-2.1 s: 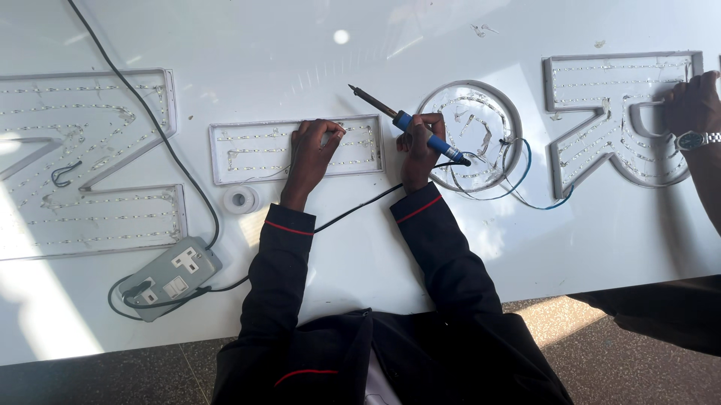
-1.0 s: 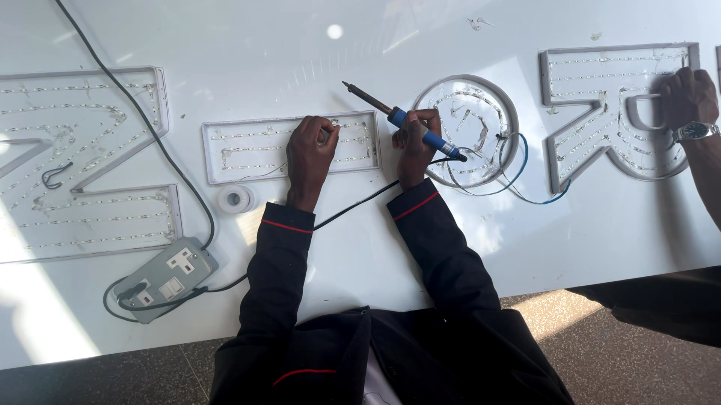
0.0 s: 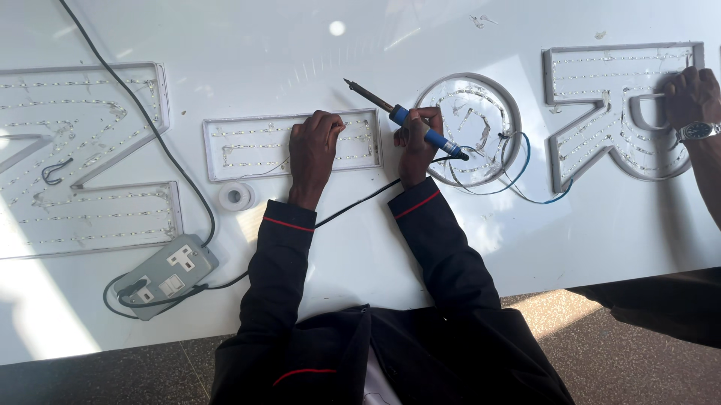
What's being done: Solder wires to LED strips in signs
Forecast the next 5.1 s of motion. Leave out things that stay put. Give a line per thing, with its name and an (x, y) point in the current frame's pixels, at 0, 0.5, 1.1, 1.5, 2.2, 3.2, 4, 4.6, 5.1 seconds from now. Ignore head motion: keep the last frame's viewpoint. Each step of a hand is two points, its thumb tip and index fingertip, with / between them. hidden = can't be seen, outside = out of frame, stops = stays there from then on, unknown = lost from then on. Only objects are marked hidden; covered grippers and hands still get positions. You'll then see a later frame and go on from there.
blue-handled soldering iron: (403, 117) (403, 117) (403, 118) (403, 117) (403, 116) (408, 120) (430, 120) (424, 124) (416, 132)
left hand: (343, 124)/(342, 125) (345, 127)/(347, 128) (342, 127)/(339, 124) (346, 127)/(344, 128) (348, 136)/(332, 106) (334, 120)/(337, 121) (329, 123)/(331, 124) (334, 124)/(335, 125) (338, 123)/(341, 122)
right hand: (415, 112)/(411, 113) (414, 112)/(411, 113) (414, 111)/(411, 113) (414, 112)/(411, 113) (413, 111)/(411, 112) (418, 113)/(416, 115) (444, 115)/(438, 117) (439, 115)/(436, 120) (424, 124)/(425, 131)

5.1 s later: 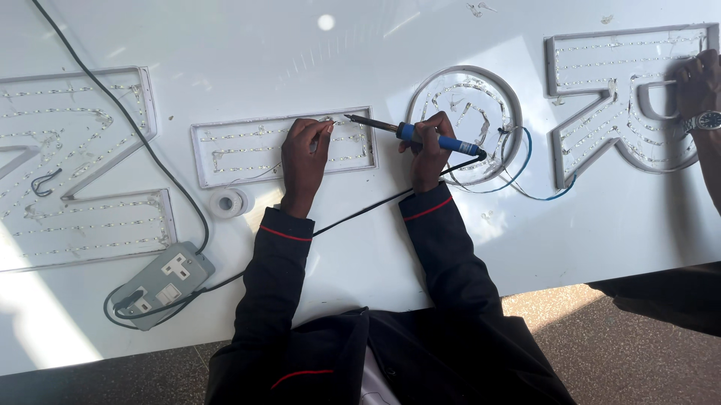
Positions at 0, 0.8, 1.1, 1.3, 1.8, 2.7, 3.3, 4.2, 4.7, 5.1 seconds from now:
left hand: (330, 126)/(334, 124) (334, 136)/(333, 136) (332, 135)/(331, 137) (331, 135)/(334, 139) (333, 139)/(332, 138) (330, 130)/(331, 133) (333, 128)/(334, 132) (327, 129)/(329, 135) (333, 126)/(332, 126) (332, 124)/(333, 125)

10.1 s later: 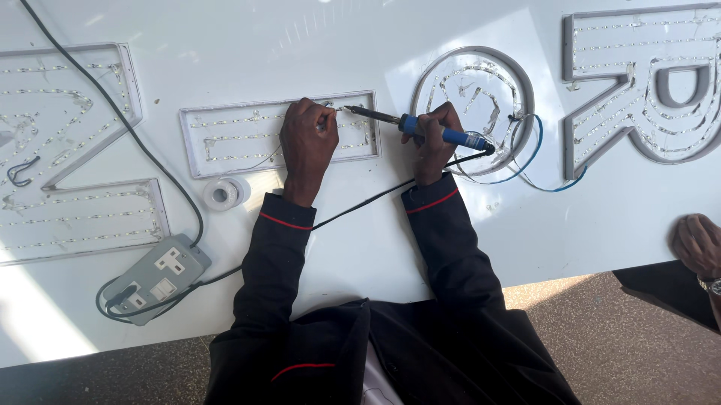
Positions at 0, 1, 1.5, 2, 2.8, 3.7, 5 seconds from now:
blue-handled soldering iron: (416, 126) (423, 113) (426, 103) (423, 106) (396, 112) (413, 102) (410, 123)
right hand: (421, 116)/(423, 125) (438, 105)/(436, 114) (444, 96)/(437, 103) (438, 99)/(434, 106) (408, 113)/(407, 106) (430, 92)/(423, 97) (423, 112)/(423, 122)

